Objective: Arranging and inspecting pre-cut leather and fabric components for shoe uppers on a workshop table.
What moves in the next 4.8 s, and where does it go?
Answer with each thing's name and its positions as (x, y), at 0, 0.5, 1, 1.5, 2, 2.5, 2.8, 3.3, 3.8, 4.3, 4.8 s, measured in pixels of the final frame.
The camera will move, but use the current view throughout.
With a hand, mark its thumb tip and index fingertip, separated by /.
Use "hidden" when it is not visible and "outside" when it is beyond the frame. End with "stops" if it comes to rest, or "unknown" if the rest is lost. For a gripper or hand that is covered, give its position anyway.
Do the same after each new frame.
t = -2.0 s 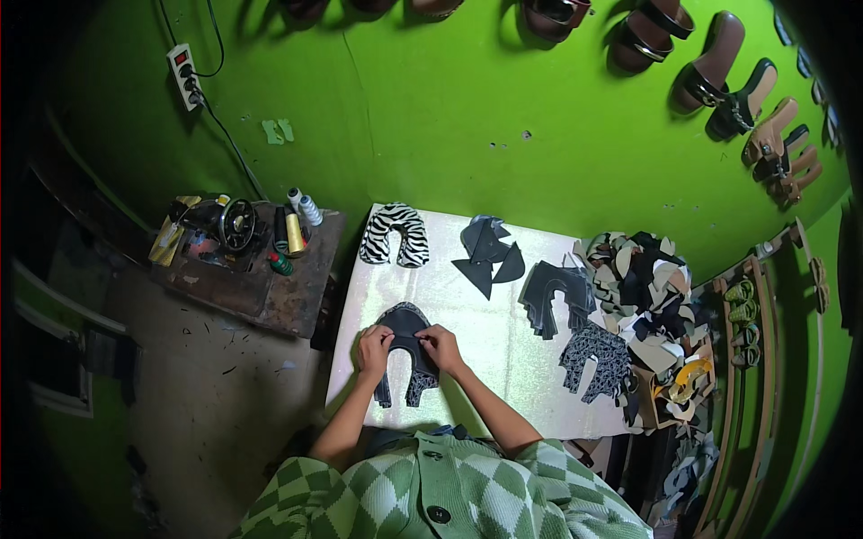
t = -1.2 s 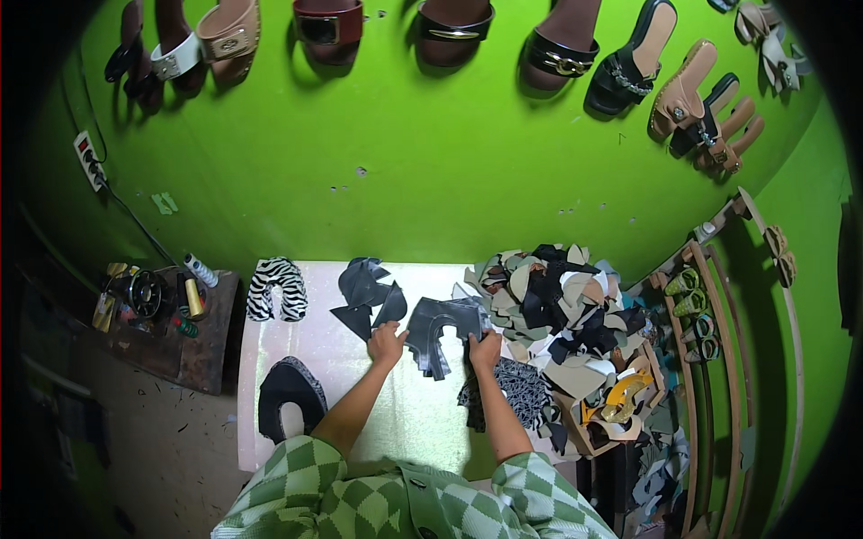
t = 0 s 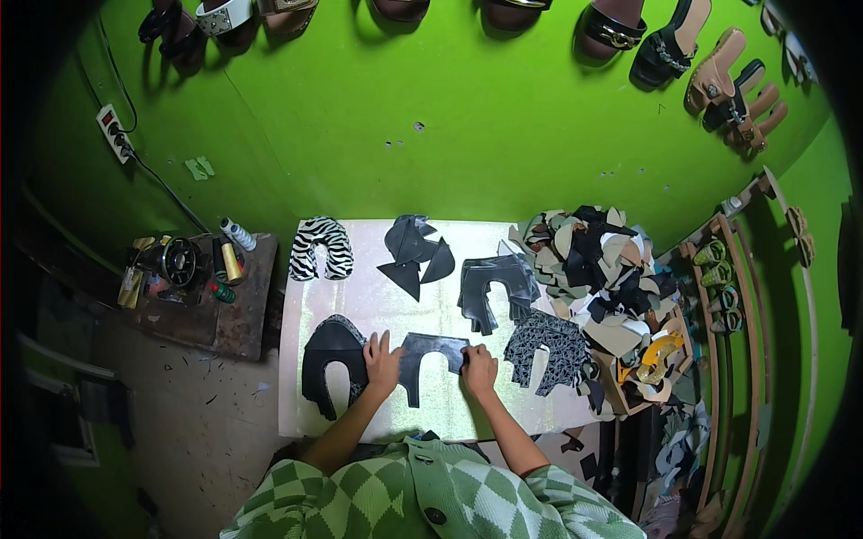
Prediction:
black leather toe cap: (402, 276) (404, 278) (405, 287) (438, 326) stops
left hand: (399, 367)/(401, 349) (397, 294)/(388, 276) (389, 297)/(382, 289) (417, 337)/(412, 330) (416, 334)/(410, 328) (418, 335)/(418, 328) (424, 352)/(429, 337) (429, 361)/(432, 339) (434, 360)/(435, 339) (427, 354)/(429, 335) (416, 335)/(413, 330)
right hand: (468, 363)/(465, 353) (422, 309)/(432, 297) (428, 307)/(432, 304) (464, 341)/(466, 336) (462, 337)/(467, 334) (464, 342)/(460, 336) (456, 357)/(450, 340) (455, 357)/(449, 339) (450, 356)/(446, 340) (460, 352)/(455, 337) (468, 339)/(468, 333)

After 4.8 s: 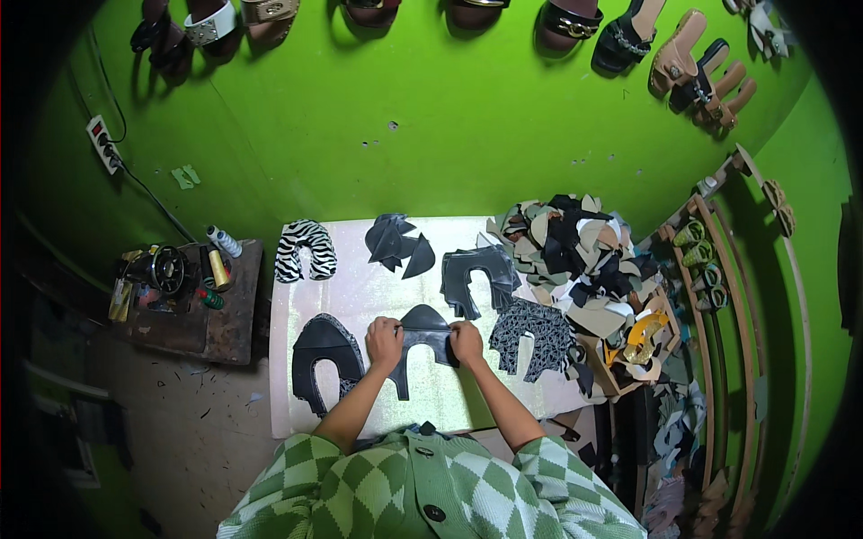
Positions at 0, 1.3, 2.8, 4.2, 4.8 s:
black U-shaped leather piece: (422, 338) (338, 350) (331, 353) (316, 355) (316, 355)
black leather toe cap: (423, 318) (343, 326) (325, 329) (317, 333) (317, 333)
black U-shaped leather piece: (476, 261) (476, 261) (476, 261) (474, 262) (429, 337)
left hand: (401, 329)/(398, 325) (319, 337)/(318, 337) (306, 345)/(304, 344) (443, 299)/(435, 302) (400, 371)/(385, 367)
right hand: (453, 331)/(452, 326) (373, 338)/(376, 341) (348, 344)/(347, 341) (496, 284)/(504, 285) (463, 357)/(471, 357)

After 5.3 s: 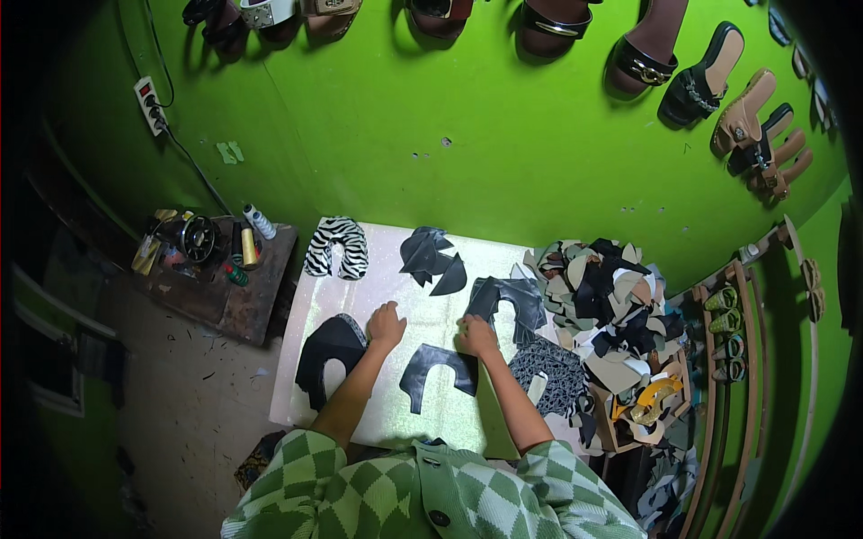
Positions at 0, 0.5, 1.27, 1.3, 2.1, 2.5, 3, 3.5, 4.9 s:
black leather toe cap: (418, 264) (419, 272) (440, 335) (440, 335) (448, 341) stops
left hand: (404, 321)/(394, 306) (403, 277)/(396, 272) (423, 330)/(419, 322) (423, 333)/(420, 327) (426, 344)/(423, 339) (427, 345)/(420, 338) (427, 345)/(420, 339) (431, 356)/(435, 349) (436, 371)/(443, 352)
right hand: (461, 335)/(464, 323) (448, 326)/(447, 312) (455, 340)/(458, 339) (456, 343)/(458, 341) (467, 356)/(472, 356) (469, 355)/(475, 358) (469, 356)/(475, 359) (465, 365)/(461, 354) (455, 374)/(454, 354)

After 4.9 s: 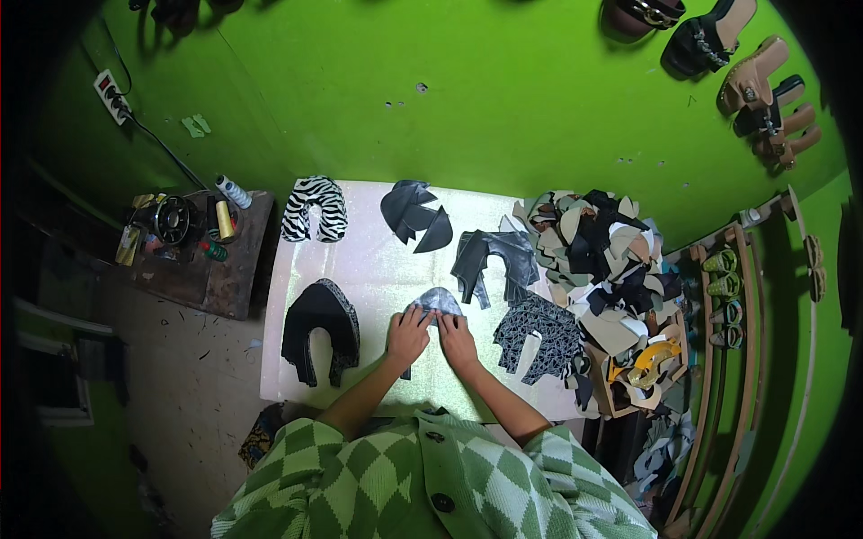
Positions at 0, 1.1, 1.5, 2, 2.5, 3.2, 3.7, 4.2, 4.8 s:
black U-shaped leather piece: (433, 321) (438, 321) (434, 320) (429, 316) (415, 317) (318, 317) stops
black leather toe cap: (437, 300) (436, 300) (437, 299) (435, 297) (424, 294) (325, 293) stops
left hand: (425, 331)/(432, 311) (428, 336)/(430, 312) (413, 316)/(411, 299) (412, 306)/(403, 305) (396, 304)/(390, 304) (301, 307)/(298, 307) (302, 305)/(294, 304) (310, 327)/(308, 313) (314, 329)/(313, 311)
right hand: (446, 333)/(443, 312) (462, 343)/(458, 319) (480, 319)/(478, 309) (462, 318)/(470, 315) (452, 313)/(452, 314) (355, 310)/(360, 309) (356, 310)/(363, 307) (345, 315)/(342, 310) (344, 310)/(345, 310)

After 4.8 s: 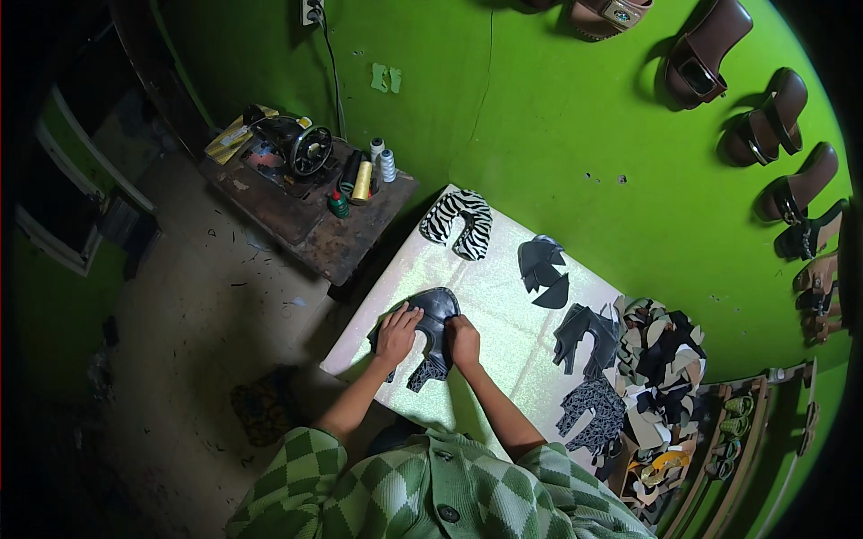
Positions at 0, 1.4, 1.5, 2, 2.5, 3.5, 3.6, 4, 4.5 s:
black U-shaped leather piece: (589, 323) (586, 323) (588, 324) (569, 331) (518, 362) stops
black leather toe cap: (553, 295) (553, 295) (553, 295) (553, 295) (553, 295) (546, 292) (542, 290) (538, 335) (528, 339)
left hand: (413, 329)/(421, 311) (547, 330)/(545, 319) (548, 330)/(546, 321) (525, 335)/(523, 333) (469, 376)/(468, 364) (496, 325)/(501, 310) (504, 321)/(505, 301) (528, 328)/(527, 318) (507, 335)/(505, 330)
right hand: (451, 325)/(451, 325) (590, 362)/(600, 362) (588, 361)/(598, 362) (577, 362)/(583, 361) (535, 389)/(542, 385) (541, 304)/(553, 305) (540, 303)/(547, 306) (542, 341)/(542, 331) (538, 361)/(539, 363)

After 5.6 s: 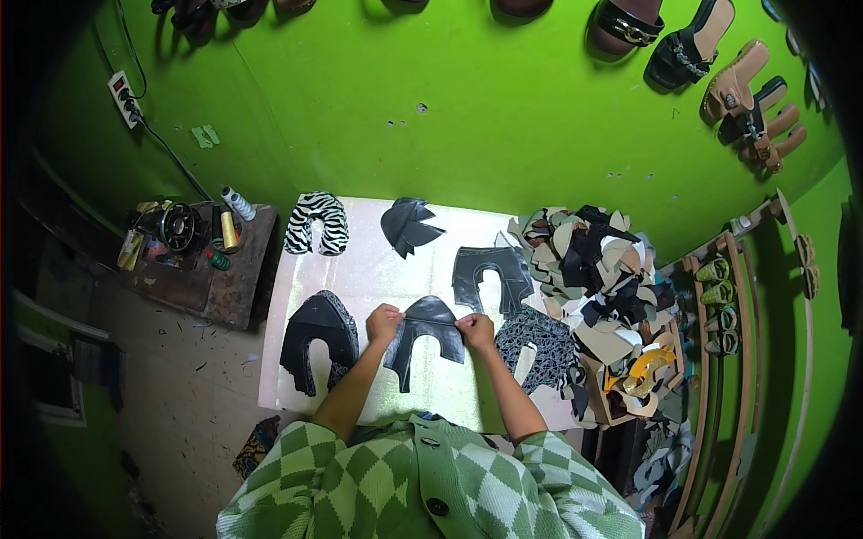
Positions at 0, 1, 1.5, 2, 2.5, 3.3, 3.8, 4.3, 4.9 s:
black U-shaped leather piece: (426, 329) (428, 330) (428, 329) (429, 329) (430, 328) (427, 330) (426, 330) (418, 330) (314, 332)
black leather toe cap: (430, 310) (428, 310) (426, 311) (428, 310) (430, 309) (429, 311) (430, 310) (424, 308) (324, 307)
left hand: (403, 315)/(396, 313) (413, 339)/(419, 323) (419, 345)/(424, 325) (419, 340)/(424, 324) (417, 340)/(421, 324) (410, 339)/(414, 323) (399, 316)/(392, 309) (397, 317)/(392, 317) (301, 316)/(297, 314)
right hand: (456, 324)/(461, 324) (447, 342)/(443, 325) (445, 344)/(438, 323) (445, 341)/(437, 321) (452, 342)/(445, 324) (461, 345)/(452, 326) (455, 327)/(464, 326) (451, 321)/(454, 322) (359, 322)/(359, 323)

